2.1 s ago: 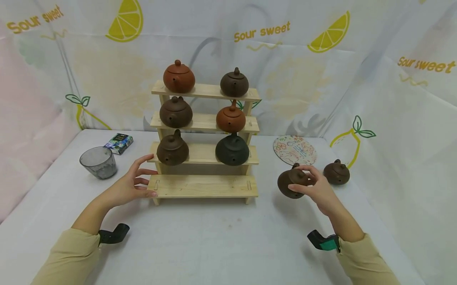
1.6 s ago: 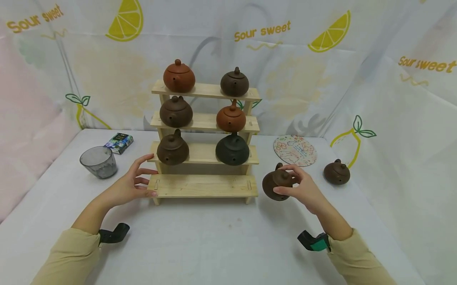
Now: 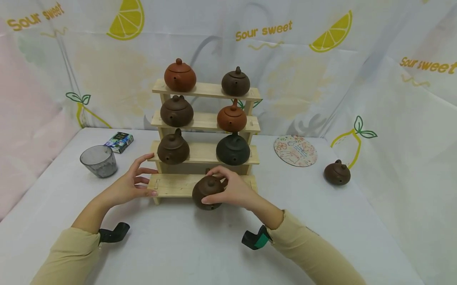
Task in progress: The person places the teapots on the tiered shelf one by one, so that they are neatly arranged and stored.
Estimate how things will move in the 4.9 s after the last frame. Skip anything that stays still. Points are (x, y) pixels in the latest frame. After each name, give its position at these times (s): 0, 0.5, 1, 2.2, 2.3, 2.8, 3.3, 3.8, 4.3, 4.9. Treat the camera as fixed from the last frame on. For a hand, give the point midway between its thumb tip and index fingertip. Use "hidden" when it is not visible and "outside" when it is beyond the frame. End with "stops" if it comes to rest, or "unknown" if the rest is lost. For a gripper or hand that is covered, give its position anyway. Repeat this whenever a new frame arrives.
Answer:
brown clay teapot: (208, 192) (186, 188) (178, 185) (173, 186) stops
right hand: (201, 188) (177, 184) (168, 179) (176, 186) (179, 188) (207, 195) (238, 188) (272, 180) (307, 174) (338, 171)

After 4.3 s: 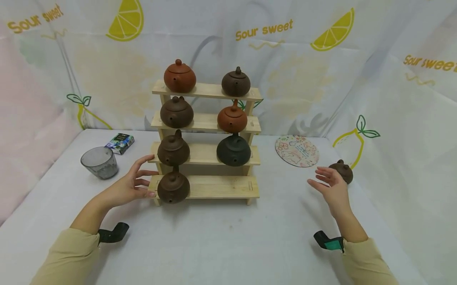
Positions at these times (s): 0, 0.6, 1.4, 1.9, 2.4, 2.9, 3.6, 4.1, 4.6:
reddish-brown clay teapot: (341, 173) (341, 173) (339, 174) (337, 175) (333, 176) (317, 176) (288, 181) (268, 187) (255, 189)
right hand: (308, 174) (340, 171) (334, 173) (330, 173) (327, 174) (312, 176) (286, 186) (265, 192) (251, 195)

